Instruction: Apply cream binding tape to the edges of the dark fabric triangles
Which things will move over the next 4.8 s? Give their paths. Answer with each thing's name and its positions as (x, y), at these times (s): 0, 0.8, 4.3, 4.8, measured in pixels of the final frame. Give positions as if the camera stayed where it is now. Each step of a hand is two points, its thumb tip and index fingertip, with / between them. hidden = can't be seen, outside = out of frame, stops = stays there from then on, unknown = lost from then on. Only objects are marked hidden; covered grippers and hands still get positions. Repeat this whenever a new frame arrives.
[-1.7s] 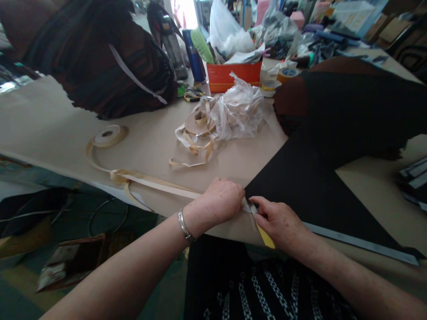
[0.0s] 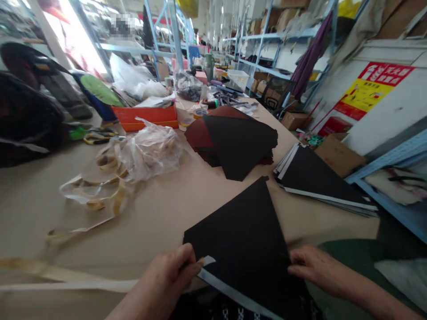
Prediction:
dark fabric triangle: hidden (251, 229) (263, 243) (248, 243)
cream binding tape strip: (100, 286) (161, 272) (131, 301) (115, 299)
small yellow-handled knife: hidden (254, 222) (269, 175) (241, 188)
left hand: (199, 262)/(188, 278) (238, 243)/(232, 254) unknown

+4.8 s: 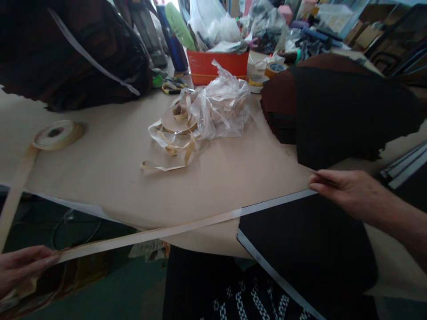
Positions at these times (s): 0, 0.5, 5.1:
dark fabric triangle: (314, 244) (318, 257) outside
cream binding tape strip: (180, 229) (190, 231) (227, 196)
small yellow-handled knife: (324, 178) (252, 194) (340, 149)
right hand: (311, 188)/(311, 189) (250, 203)/(251, 203) (361, 143)/(355, 149)

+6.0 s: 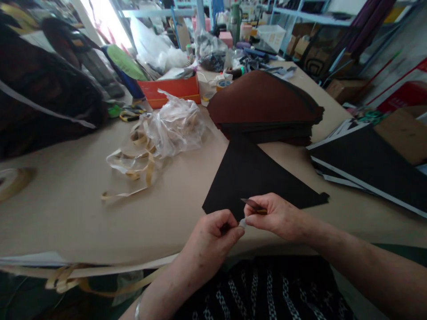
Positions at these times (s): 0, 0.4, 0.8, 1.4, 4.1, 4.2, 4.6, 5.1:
dark fabric triangle: (254, 178) (254, 178) (254, 178) (254, 175) (249, 183) (246, 184) (240, 187) (248, 187)
cream binding tape strip: (157, 262) (267, 206) (271, 207) (271, 209) (148, 244) (154, 243) (131, 251) (120, 263)
small yellow-handled knife: (254, 205) (313, 178) (326, 184) (323, 188) (216, 218) (214, 209) (220, 216) (225, 238)
left hand: (239, 230)/(232, 239) (241, 220)/(228, 233) (240, 214)/(229, 229) (241, 215)/(231, 229) unknown
right hand: (244, 223)/(250, 225) (306, 190)/(310, 194) (321, 194)/(322, 198) (324, 195)/(323, 200) (217, 220)/(221, 217) (218, 214)/(220, 213) (222, 222)/(220, 229) (220, 233)/(212, 222)

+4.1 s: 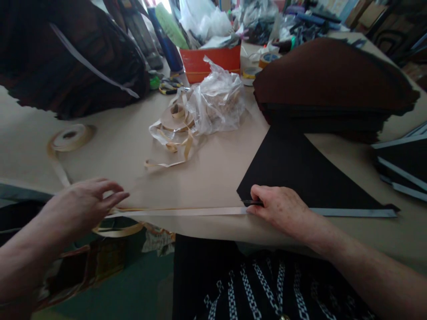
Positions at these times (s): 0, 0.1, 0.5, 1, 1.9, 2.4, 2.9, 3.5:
dark fabric triangle: (304, 173) (302, 173) (300, 175) (302, 176) (292, 175) (320, 206) (333, 217) (333, 217)
cream binding tape strip: (187, 212) (193, 212) (175, 214) (166, 222) (181, 202) (180, 206) (203, 210) (217, 216)
small yellow-handled knife: (252, 203) (252, 194) (262, 201) (262, 224) (357, 171) (386, 250) outside (320, 201)
right hand: (253, 204)/(257, 203) (257, 199)/(258, 198) (265, 208)/(260, 215) (257, 218)/(247, 206) (360, 176)/(357, 176) (374, 257)/(374, 267) (394, 247)/(393, 253) (318, 214)/(322, 220)

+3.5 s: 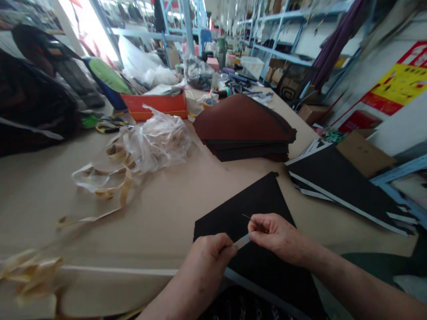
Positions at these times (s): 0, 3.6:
dark fabric triangle: (260, 231) (243, 241)
cream binding tape strip: (153, 271) (139, 264)
small yellow-handled knife: (254, 220) (200, 207)
left hand: (234, 247)/(231, 261) (66, 278)/(64, 278)
right hand: (254, 234)/(257, 238) (200, 215)/(200, 217)

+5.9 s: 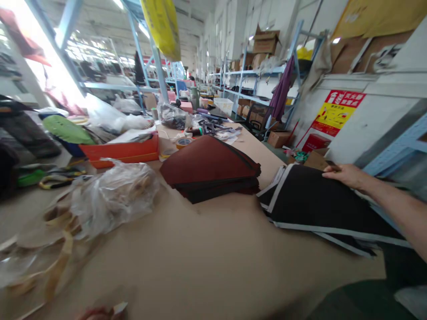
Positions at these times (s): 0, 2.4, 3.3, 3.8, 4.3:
dark fabric triangle: (320, 203) (299, 217) stops
dark fabric triangle: (208, 160) (275, 288) (204, 272) (198, 269) (199, 267)
small yellow-handled knife: (331, 164) (244, 196) (227, 226) (204, 219) (225, 308)
right hand: (319, 172)/(323, 176) (243, 177)/(241, 184) (227, 238)/(229, 233) (210, 224)/(204, 219) outside

